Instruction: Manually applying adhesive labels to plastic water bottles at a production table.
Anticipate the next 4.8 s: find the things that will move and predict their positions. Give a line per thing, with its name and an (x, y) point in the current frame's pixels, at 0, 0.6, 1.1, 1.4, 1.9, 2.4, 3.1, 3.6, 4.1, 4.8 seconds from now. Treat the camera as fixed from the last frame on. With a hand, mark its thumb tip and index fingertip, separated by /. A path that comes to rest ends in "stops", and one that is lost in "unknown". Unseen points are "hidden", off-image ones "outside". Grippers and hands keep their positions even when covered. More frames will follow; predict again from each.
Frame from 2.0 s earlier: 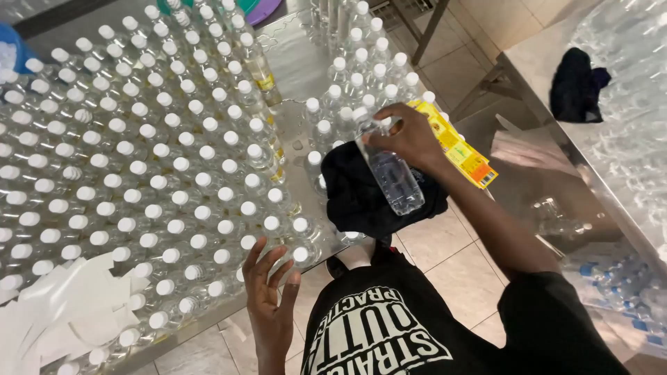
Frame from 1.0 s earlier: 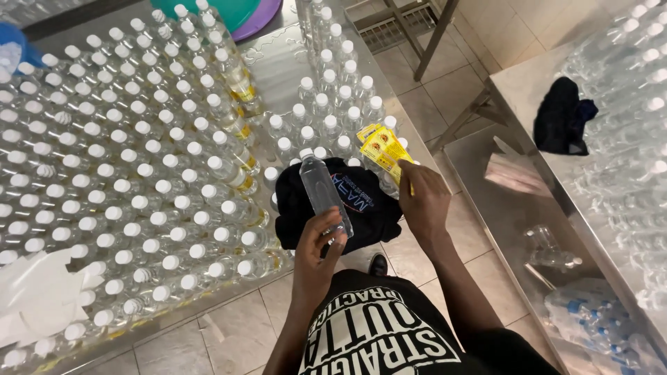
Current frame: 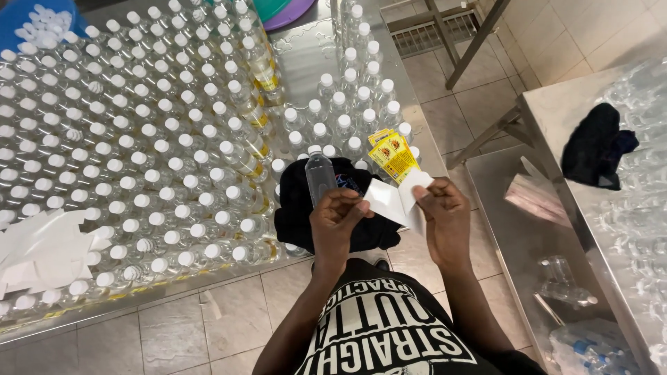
yellow adhesive label: (398, 200) (376, 220) (387, 226) (358, 217) (272, 251) (238, 231) (344, 212) (260, 218) (237, 274) (215, 276)
white label backing strip: (396, 200) (367, 217) (372, 216) (335, 226) (202, 247) (111, 261) outside hidden hidden hidden
left hand: (367, 202)/(357, 195) (355, 204)/(334, 185) (332, 242)/(347, 217) (318, 258)/(326, 215) (256, 260)/(274, 239) (69, 260)/(85, 244) (169, 234)/(179, 227) (241, 233)/(239, 218) (235, 244)/(241, 241) (211, 248)/(218, 245)
right hand: (418, 188)/(421, 186) (435, 185)/(449, 175) (420, 199)/(424, 196) (399, 210)/(403, 208) (278, 259)/(277, 252) (281, 229)/(281, 225) (365, 214)/(371, 209) (357, 210)/(366, 190) (396, 202)/(398, 204) (370, 210)/(381, 211)

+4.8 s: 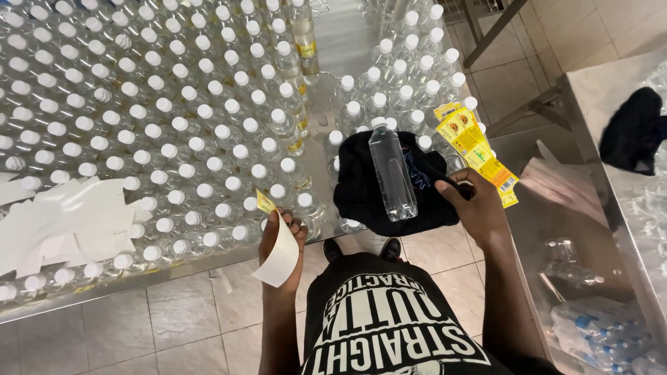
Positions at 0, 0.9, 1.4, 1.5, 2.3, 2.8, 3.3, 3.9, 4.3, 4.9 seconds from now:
clear water bottle with white cap: (393, 172) (385, 157) (387, 164) (388, 166) (390, 163) (390, 163) (390, 163) (395, 157) (377, 168) (320, 184)
yellow adhesive label: (278, 245) (274, 258) (268, 253) (272, 252) (395, 184) (397, 185) (399, 185) (404, 177) (414, 183) (358, 205)
left hand: (272, 216)/(279, 213) (265, 230)/(273, 227) (260, 226)/(269, 225) (265, 224)/(274, 224) (373, 196)/(366, 186) (376, 189)/(371, 186) (377, 189)/(369, 186) (389, 186)/(375, 175) (365, 151)/(343, 125) (327, 173)/(292, 146)
right hand: (441, 180)/(449, 182) (378, 185)/(381, 159) (379, 206)/(398, 162) (383, 212)/(403, 169) (427, 201)/(421, 194) (420, 181)/(420, 180) (420, 183)/(420, 180) (408, 197)/(436, 168) (405, 225)/(434, 162) (334, 216)/(358, 163)

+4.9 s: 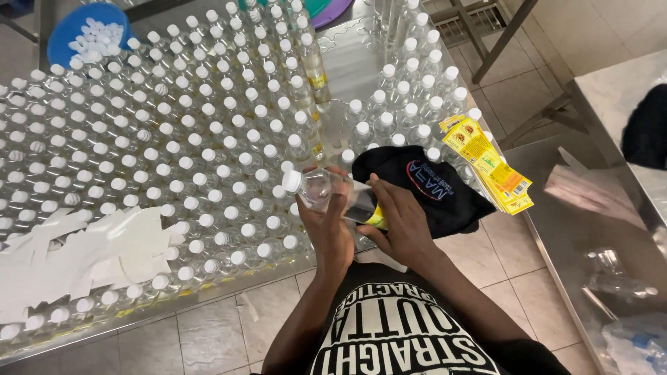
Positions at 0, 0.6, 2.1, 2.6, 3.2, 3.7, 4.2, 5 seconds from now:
clear water bottle with white cap: (339, 198) (369, 198) (323, 78) stops
clear water bottle with white cap: hidden hidden hidden hidden hidden outside (425, 147) (407, 191)
yellow adhesive label: (375, 216) (350, 224) (325, 95) stops
left hand: (345, 187)/(312, 166) (392, 224)/(339, 154) (322, 224)/(293, 214) (309, 211)/(288, 199) (272, 225)/(250, 215) (286, 254)/(267, 235) (309, 262)/(304, 237) (368, 217)/(349, 202)
right hand: (353, 228)/(372, 177) (376, 212)/(390, 172) (322, 88)/(325, 56) (342, 74)/(341, 50) unknown

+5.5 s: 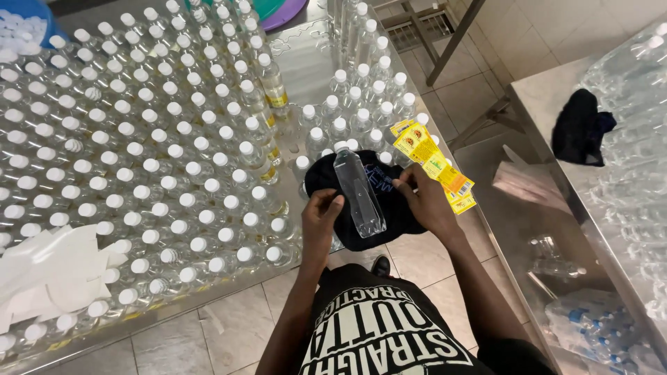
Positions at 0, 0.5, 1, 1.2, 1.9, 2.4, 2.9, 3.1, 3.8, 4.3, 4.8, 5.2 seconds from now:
yellow adhesive label: (435, 161) (435, 161) (435, 161) (435, 161) (422, 162) (415, 173) (410, 188) (415, 194) (396, 182) (410, 194) (347, 209) (319, 206)
white label backing strip: hidden hidden hidden hidden hidden (421, 168) (423, 185) (431, 190) (408, 178) (425, 177) (350, 219) (215, 247)
left hand: (341, 194)/(338, 191) (355, 218)/(354, 202) (353, 193)/(355, 185) (349, 207)/(351, 198) (314, 229)/(320, 212) (382, 199)/(373, 179) (402, 187)/(395, 174) (412, 187)/(409, 180) (369, 170)/(370, 164) (396, 204)/(390, 188) (345, 221)/(349, 203) (154, 257)/(174, 242)
right hand: (394, 181)/(401, 180) (379, 206)/(378, 188) (360, 179)/(358, 175) (369, 221)/(360, 215) (436, 189)/(436, 172) (446, 177)/(442, 174) (417, 192)/(431, 167) (420, 196)/(426, 175) (467, 202)/(469, 184) (447, 161)/(449, 156) (362, 222)/(352, 213) (351, 206)/(353, 201)

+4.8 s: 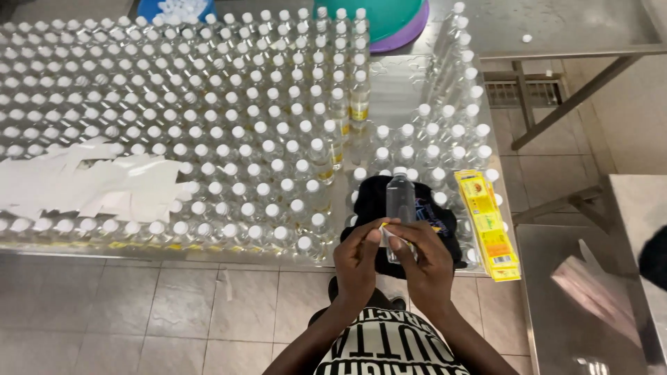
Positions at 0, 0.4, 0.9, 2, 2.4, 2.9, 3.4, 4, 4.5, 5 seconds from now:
clear water bottle with white cap: (400, 208) (400, 208) (400, 208) (400, 208) (400, 208) (400, 208) (396, 215) (398, 197) (327, 201) (311, 217)
yellow adhesive label: (385, 228) (348, 219) (421, 221) (397, 230) (396, 236) (395, 239) (394, 238) (400, 240) (370, 216) (347, 247)
white label backing strip: (384, 234) (260, 213) (85, 182) hidden hidden hidden hidden hidden hidden hidden
left hand: (378, 234)/(389, 220) (213, 201)/(231, 196) (51, 184)/(46, 187) (384, 232)/(381, 222) (386, 235)/(376, 231) (386, 235)/(377, 228) (388, 235)/(379, 221) (348, 234)/(331, 200) (324, 188)/(299, 168) (322, 215)/(297, 184)
right hand: (394, 241)/(388, 230) (389, 224)/(393, 221) (440, 222)/(445, 215) (425, 257)/(418, 248) (423, 238)/(422, 247) (418, 237)/(417, 239) (409, 242)/(418, 244) (406, 266)/(441, 220) (371, 249)/(414, 224) (318, 254)/(352, 205)

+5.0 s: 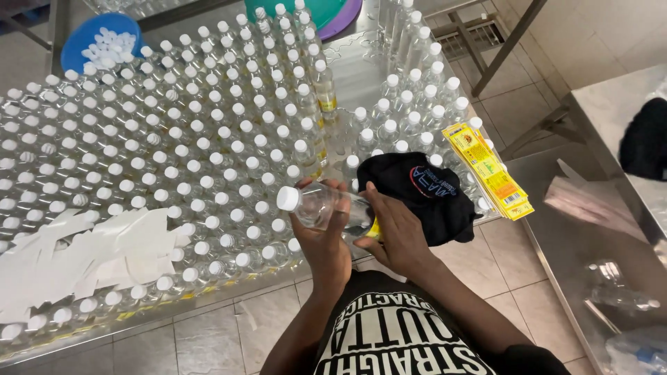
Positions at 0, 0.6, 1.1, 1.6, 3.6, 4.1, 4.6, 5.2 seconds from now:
clear water bottle with white cap: (331, 210) (400, 198) (437, 179) (424, 136) (332, 106) stops
clear water bottle with white cap: hidden hidden hidden hidden hidden (452, 4) (422, 185) (411, 188)
yellow adhesive label: (373, 229) (380, 225) (400, 198) (395, 180) (334, 120) stops
left hand: (347, 203)/(310, 182) (417, 232)/(353, 169) (408, 196)/(386, 165) (402, 172)/(375, 149) unknown
right hand: (352, 244)/(370, 185) (399, 218)/(416, 171) (417, 197)/(421, 149) (430, 124)/(402, 83) unknown

